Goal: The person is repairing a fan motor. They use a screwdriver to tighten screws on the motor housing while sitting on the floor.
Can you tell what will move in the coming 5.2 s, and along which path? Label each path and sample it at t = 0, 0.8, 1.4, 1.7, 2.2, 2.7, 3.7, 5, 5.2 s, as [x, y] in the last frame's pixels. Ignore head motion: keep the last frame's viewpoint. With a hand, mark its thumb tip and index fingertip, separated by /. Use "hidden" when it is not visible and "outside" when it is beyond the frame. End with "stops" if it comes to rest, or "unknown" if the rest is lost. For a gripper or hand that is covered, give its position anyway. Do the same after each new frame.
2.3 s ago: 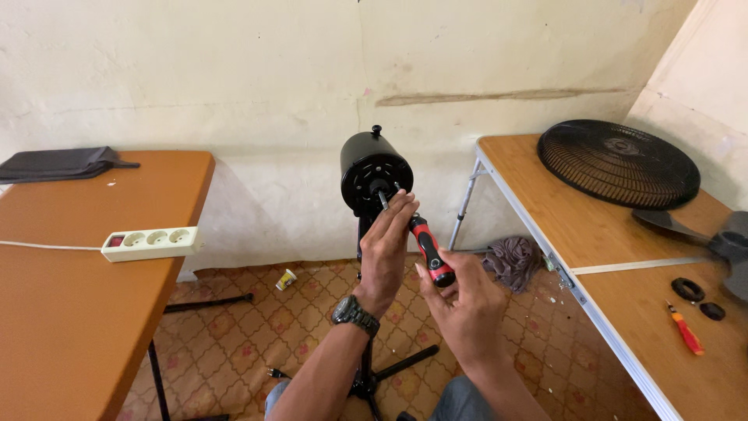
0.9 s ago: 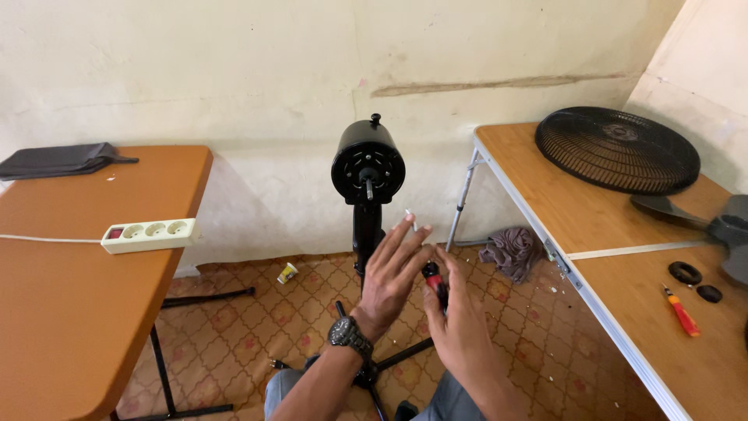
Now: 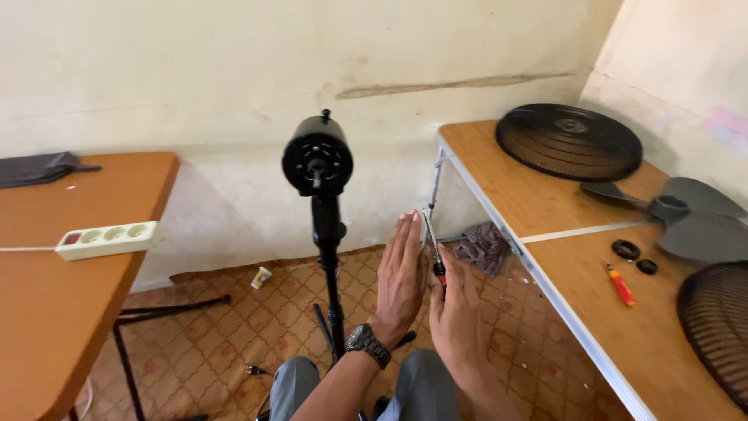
red and black screwdriver: [438, 264] [569, 296] [656, 308] [663, 311] [664, 316] [656, 312] [655, 316] [642, 306] [625, 302]
small metal screw: hidden hidden [633, 258] [633, 258] hidden hidden hidden [629, 246] [615, 245]
left hand: [426, 251]/[417, 215] [546, 273]/[547, 244] [613, 277]/[618, 269] [617, 274]/[626, 266] [617, 267]/[624, 264] [610, 269]/[614, 266] [610, 271]/[616, 263] [624, 239]/[629, 239] [609, 237]/[617, 241]
right hand: [437, 284]/[442, 246] [558, 307]/[579, 281] [642, 315]/[666, 293] [652, 320]/[674, 302] [653, 324]/[676, 307] [644, 318]/[667, 302] [643, 321]/[664, 306] [632, 314]/[649, 293] [614, 312]/[628, 289]

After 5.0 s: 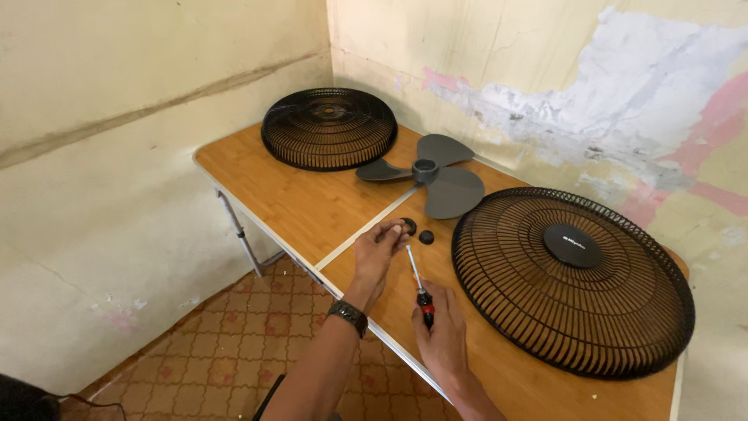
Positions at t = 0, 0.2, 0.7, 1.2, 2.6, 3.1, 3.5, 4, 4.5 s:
red and black screwdriver: [423, 296] [409, 300] [344, 329] [269, 374] outside outside outside outside outside
small metal screw: [403, 232] [390, 239] [313, 267] [227, 311] outside outside outside outside outside
left hand: [397, 227]/[402, 224] [382, 234]/[391, 233] [305, 272]/[317, 267] [217, 317]/[230, 309] outside outside outside outside outside
right hand: [419, 307]/[424, 280] [404, 314]/[408, 286] [337, 340]/[339, 312] [260, 388]/[262, 358] outside outside outside outside outside

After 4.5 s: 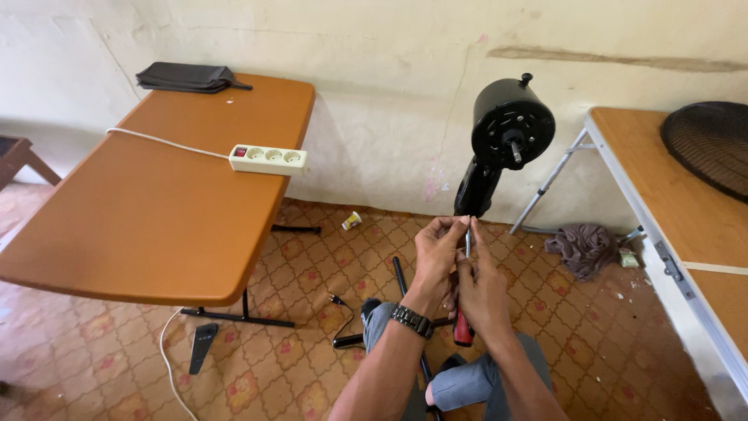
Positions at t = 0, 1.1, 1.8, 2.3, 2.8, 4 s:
red and black screwdriver: [466, 275] [482, 248] [486, 235] [485, 232] [483, 228] [493, 220]
small metal screw: [469, 220] [489, 191] [489, 178] [488, 176] [486, 173] [499, 164]
left hand: [464, 218]/[464, 226] [480, 199]/[483, 192] [482, 186]/[485, 179] [481, 185]/[483, 178] [480, 182]/[482, 176] [490, 177]/[492, 168]
right hand: [459, 253]/[477, 215] [487, 230]/[496, 187] [489, 217]/[497, 175] [487, 218]/[497, 176] [486, 213]/[494, 173] [497, 203]/[505, 166]

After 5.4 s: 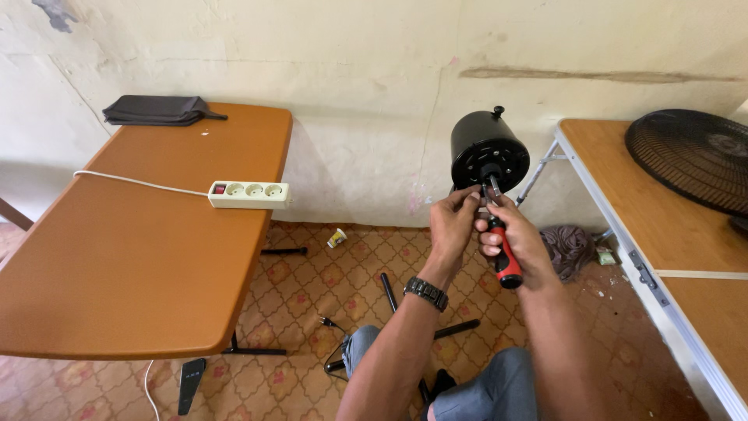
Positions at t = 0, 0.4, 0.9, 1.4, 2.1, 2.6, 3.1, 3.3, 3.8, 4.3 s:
left hand: [474, 194]/[478, 188] [474, 196]/[482, 208] [480, 193]/[491, 208] [482, 192]/[490, 204] [481, 195]/[478, 206] [477, 201]/[496, 206] [476, 200]/[486, 210] [475, 200]/[481, 208] [476, 200]/[492, 210] [472, 204]/[486, 211]
right hand: [492, 206]/[486, 195] [492, 206]/[484, 209] [495, 204]/[483, 209] [495, 225]/[482, 212] [467, 267]/[490, 221] [483, 249]/[485, 215] [470, 254]/[488, 214] [470, 257]/[490, 216] [481, 253]/[486, 223] [460, 254]/[485, 231]

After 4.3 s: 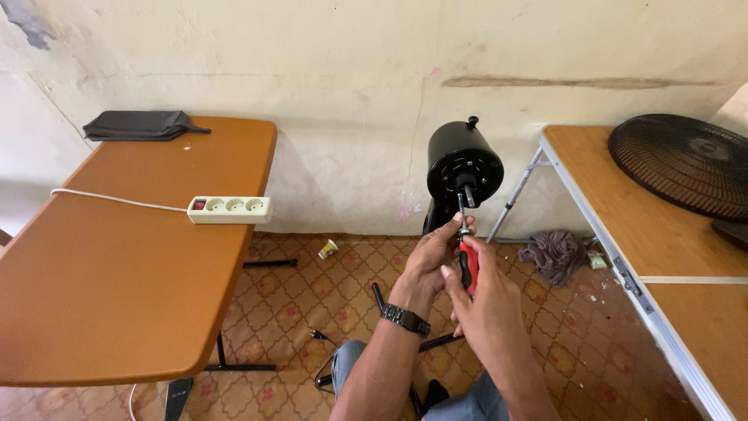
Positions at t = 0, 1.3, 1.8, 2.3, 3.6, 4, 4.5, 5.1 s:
left hand: [456, 216]/[470, 222] [454, 211]/[470, 215] [455, 210]/[465, 221] [450, 215]/[470, 219] [452, 217]/[469, 224] [453, 217]/[461, 227] [455, 218]/[456, 231] [451, 216]/[469, 226]
right hand: [441, 268]/[467, 244] [471, 256]/[468, 252] [470, 249]/[449, 262] [475, 249]/[447, 258] stops

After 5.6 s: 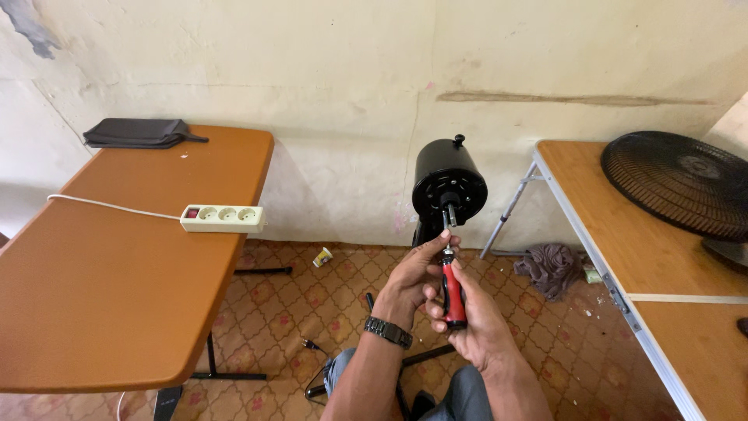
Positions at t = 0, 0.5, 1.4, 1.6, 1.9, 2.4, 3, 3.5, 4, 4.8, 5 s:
left hand: [444, 233]/[456, 242] [447, 231]/[450, 248] [440, 232]/[453, 242] [442, 234]/[452, 243] [441, 233]/[453, 243] [412, 202]/[417, 174] [426, 222]/[454, 199] [436, 265]/[454, 248] [437, 261]/[459, 241] [447, 282]/[458, 257] [444, 281]/[458, 259]
right hand: [460, 263]/[430, 271] [456, 265]/[439, 276] [449, 266]/[432, 276] [436, 275]/[457, 271] [437, 278]/[461, 265] [446, 276]/[453, 271] [447, 272]/[453, 272] [441, 284]/[476, 257] [456, 323]/[442, 297] [433, 307]/[463, 298] [431, 308]/[466, 304]

